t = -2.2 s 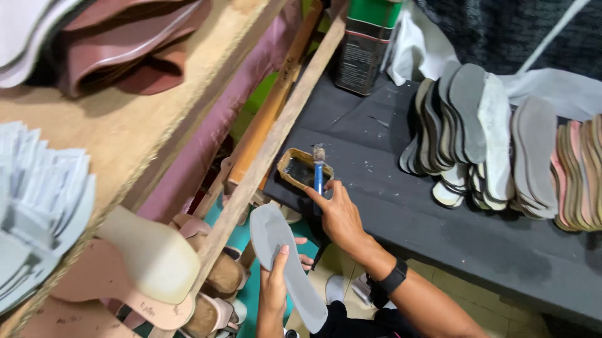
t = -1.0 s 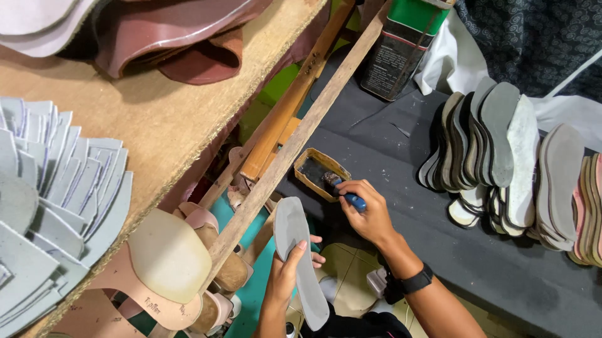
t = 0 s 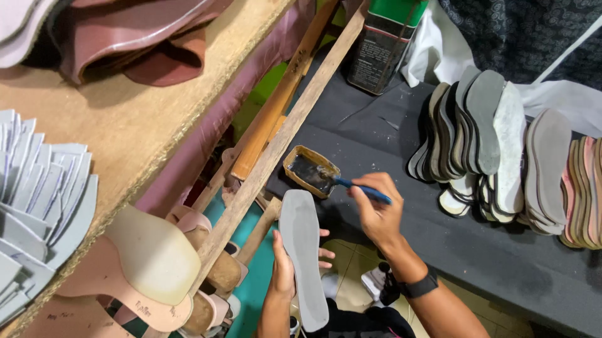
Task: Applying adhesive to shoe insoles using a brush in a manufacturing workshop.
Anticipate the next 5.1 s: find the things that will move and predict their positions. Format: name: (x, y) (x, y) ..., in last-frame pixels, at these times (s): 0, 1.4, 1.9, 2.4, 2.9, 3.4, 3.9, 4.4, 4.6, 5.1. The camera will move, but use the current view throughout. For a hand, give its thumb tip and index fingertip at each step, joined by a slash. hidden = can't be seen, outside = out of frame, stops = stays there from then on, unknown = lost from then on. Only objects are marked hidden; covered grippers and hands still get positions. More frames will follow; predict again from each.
gray foam insole: (305, 259) (367, 258) (372, 258) (388, 248) (393, 248) (392, 242) (410, 233) (456, 260) (475, 278) (498, 296)
blue-handled glue brush: (356, 186) (429, 270) (431, 285) (443, 273) (447, 284) (433, 311) (459, 330) outside outside outside
left hand: (272, 231)/(316, 224) (328, 213)/(392, 232) (338, 212)/(396, 229) (357, 197)/(418, 226) (364, 198)/(426, 231) (381, 200)/(417, 222) (397, 197)/(436, 207) (448, 223)/(484, 231) (472, 240)/(502, 245) (492, 261)/(523, 259)
right hand: (355, 190)/(356, 185) (424, 280)/(426, 270) (428, 292)/(428, 282) (436, 280)/(440, 270) (438, 289)/(443, 282) (428, 318)/(430, 310) outside/(458, 330) outside outside outside

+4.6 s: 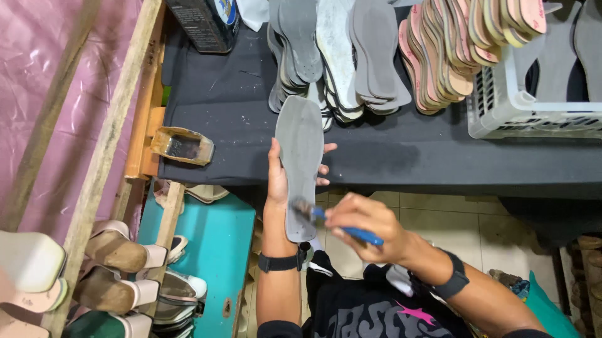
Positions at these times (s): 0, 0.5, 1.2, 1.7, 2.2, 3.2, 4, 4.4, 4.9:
gray foam insole: (300, 169) (317, 175) (337, 174) (345, 184) (345, 191) (328, 209) (308, 206) (272, 194) (255, 196)
blue-handled glue brush: (337, 223) (371, 256) (400, 259) (395, 228) (410, 192) (376, 244) (342, 178) (285, 202) (257, 206)
left hand: (270, 139)/(319, 132) (284, 148)/(334, 135) (304, 146)/(355, 136) (313, 153)/(363, 150) (314, 163)/(364, 157) (300, 179)/(342, 171) (281, 172)/(324, 172) (249, 160)/(291, 163) (234, 163)/(276, 171)
right hand: (332, 238)/(329, 232) (368, 273)/(363, 267) (398, 266)/(396, 260) (398, 235)/(392, 226) (402, 199)/(403, 191) (377, 252)/(372, 243) (339, 188)/(333, 180) (285, 211)/(278, 204) (255, 212)/(249, 203)

